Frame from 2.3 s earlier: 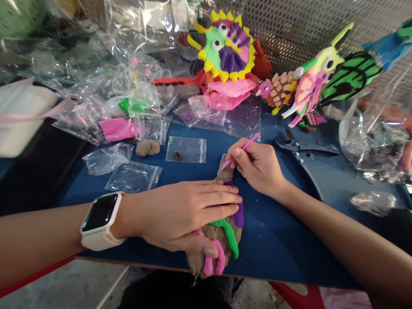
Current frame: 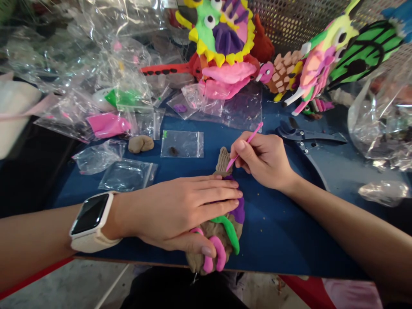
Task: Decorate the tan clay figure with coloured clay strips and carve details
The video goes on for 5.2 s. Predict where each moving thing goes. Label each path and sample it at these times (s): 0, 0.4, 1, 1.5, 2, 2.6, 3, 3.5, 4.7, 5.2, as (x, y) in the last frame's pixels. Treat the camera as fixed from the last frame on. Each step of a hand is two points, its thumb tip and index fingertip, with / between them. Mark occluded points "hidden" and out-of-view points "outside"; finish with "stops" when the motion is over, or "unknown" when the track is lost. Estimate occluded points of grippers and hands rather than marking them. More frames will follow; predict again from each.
pink plastic sculpting tool: (245, 146) (243, 146) (247, 138) (252, 133) (246, 147) (245, 146) (244, 143) (247, 137) (245, 146) (247, 143)
right hand: (234, 141)/(233, 162) (231, 143)/(231, 161) (236, 132)/(235, 150) (242, 122)/(238, 142) (233, 144)/(234, 163) (232, 144)/(235, 161) (232, 143)/(234, 159) (234, 131)/(236, 150) (230, 134)/(234, 160) (231, 131)/(234, 157)

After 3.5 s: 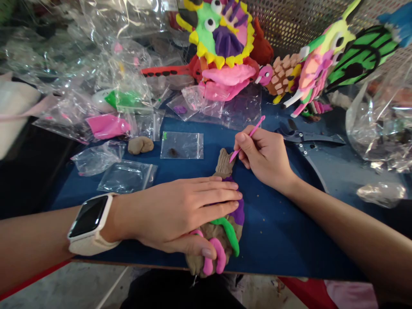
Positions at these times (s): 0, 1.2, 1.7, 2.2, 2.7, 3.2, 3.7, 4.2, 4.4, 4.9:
pink plastic sculpting tool: (247, 139) (245, 148) (247, 145) (250, 136) (248, 141) (248, 141) (253, 135) (270, 143) (263, 139) (300, 166)
left hand: (219, 263)/(244, 214) (218, 261)/(243, 212) (219, 262)/(244, 213) (218, 256)/(243, 210) (219, 260)/(244, 213) (218, 258)/(243, 212) (218, 256)/(243, 213) (216, 284)/(255, 230) outside/(253, 267) (211, 282)/(242, 271)
right hand: (234, 133)/(236, 152) (230, 136)/(234, 162) (231, 133)/(234, 158) (238, 121)/(239, 147) (233, 127)/(237, 155) (230, 127)/(236, 154) (237, 120)/(241, 146) (258, 121)/(249, 154) (250, 123)/(238, 146) (289, 152)/(264, 167)

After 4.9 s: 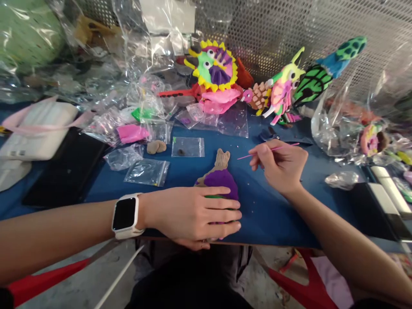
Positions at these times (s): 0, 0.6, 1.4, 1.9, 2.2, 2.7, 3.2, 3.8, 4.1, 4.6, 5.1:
tan clay fish figure with coloured strips: (216, 199) (217, 194) (220, 196) (225, 198) (225, 186) (222, 189) stops
pink plastic sculpting tool: (268, 151) (244, 150) (267, 145) (277, 152) (270, 150) (257, 158) (251, 161) (248, 167) (248, 169) (252, 179) (258, 164)
left hand: (215, 248)/(238, 238) (220, 236)/(227, 238) (221, 244)/(220, 241) (215, 230)/(222, 237) (196, 175)/(220, 183) (208, 170)/(224, 170) (214, 187)/(226, 179) (214, 193)/(228, 179) stops
right hand: (257, 140)/(249, 157) (231, 155)/(226, 147) (249, 148)/(250, 142) (271, 152)/(253, 146) (262, 147)/(245, 147) (245, 154)/(239, 165) (239, 164)/(234, 169) (236, 167)/(229, 171) (237, 168)/(229, 173) (240, 175)/(233, 182) (240, 166)/(233, 168)

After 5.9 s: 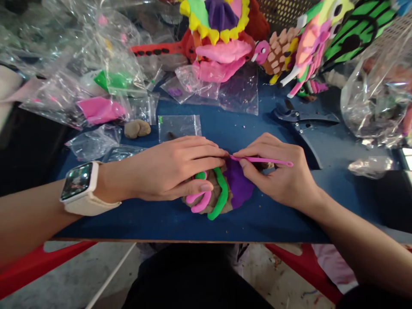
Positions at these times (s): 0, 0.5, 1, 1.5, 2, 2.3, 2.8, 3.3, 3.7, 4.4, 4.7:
pink plastic sculpting tool: (261, 160) (264, 157) (264, 164) (262, 168) (262, 174) (260, 181) (258, 185) (254, 192) (279, 165) (275, 160) (274, 190)
left hand: (214, 192)/(232, 171) (216, 193)/(232, 172) (214, 193)/(232, 170) (214, 192)/(233, 171) (213, 194)/(232, 170) (213, 193)/(232, 171) (213, 194)/(231, 169) (211, 194)/(231, 169) (213, 197)/(234, 173) (212, 206)/(235, 175) (210, 208)/(232, 182)
right hand: (241, 159)/(231, 165) (242, 162)/(233, 165) (238, 168)/(231, 168) (238, 171)/(229, 171) (237, 174)/(231, 176) (241, 175)/(229, 180) (238, 177)/(230, 182) (236, 179)/(229, 181) (251, 159)/(240, 167) (249, 159)/(241, 165) (249, 186)/(243, 195)

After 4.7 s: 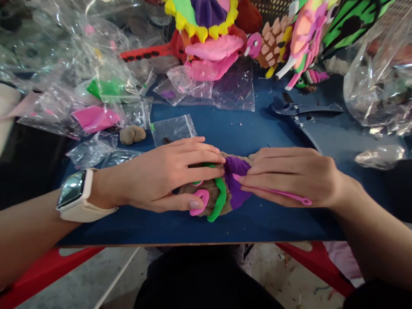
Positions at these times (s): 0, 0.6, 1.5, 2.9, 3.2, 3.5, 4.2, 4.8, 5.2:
pink plastic sculpting tool: (272, 190) (265, 189) (264, 165) (264, 166) (267, 173) (268, 174) (270, 181) (270, 190) (263, 205)
right hand: (246, 186)/(240, 196) (245, 189)/(242, 192) (244, 168)/(233, 175) (242, 169)/(236, 177) (246, 179)/(235, 182) (247, 180)/(238, 185) (251, 181)/(243, 195) (250, 188)/(240, 199) (249, 198)/(244, 203)

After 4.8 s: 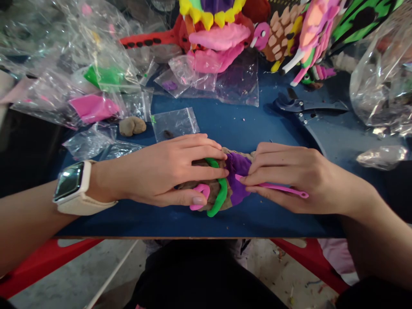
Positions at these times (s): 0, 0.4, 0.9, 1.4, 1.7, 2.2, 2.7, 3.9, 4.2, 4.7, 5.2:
pink plastic sculpting tool: (272, 186) (264, 201) (259, 206) (300, 197) (300, 196) (273, 206) (279, 201) (272, 200) (271, 211) (269, 223) (279, 185)
left hand: (209, 204)/(231, 184) (207, 206)/(230, 185) (213, 213)/(228, 186) (215, 221)/(236, 188) (210, 214)/(237, 187) (208, 217)/(234, 191) (210, 212)/(230, 200) (208, 207)/(228, 200) (208, 206)/(228, 198) (208, 208)/(229, 204) (207, 208)/(230, 205)
right hand: (251, 184)/(242, 194) (250, 194)/(245, 199) (248, 206)/(242, 209) (263, 181)/(259, 191) (261, 178)/(261, 193) (255, 199)/(246, 198) (254, 196)/(248, 196) (252, 194)/(245, 200) (248, 203)/(245, 206) (248, 216)/(246, 218) (253, 182)/(249, 190)

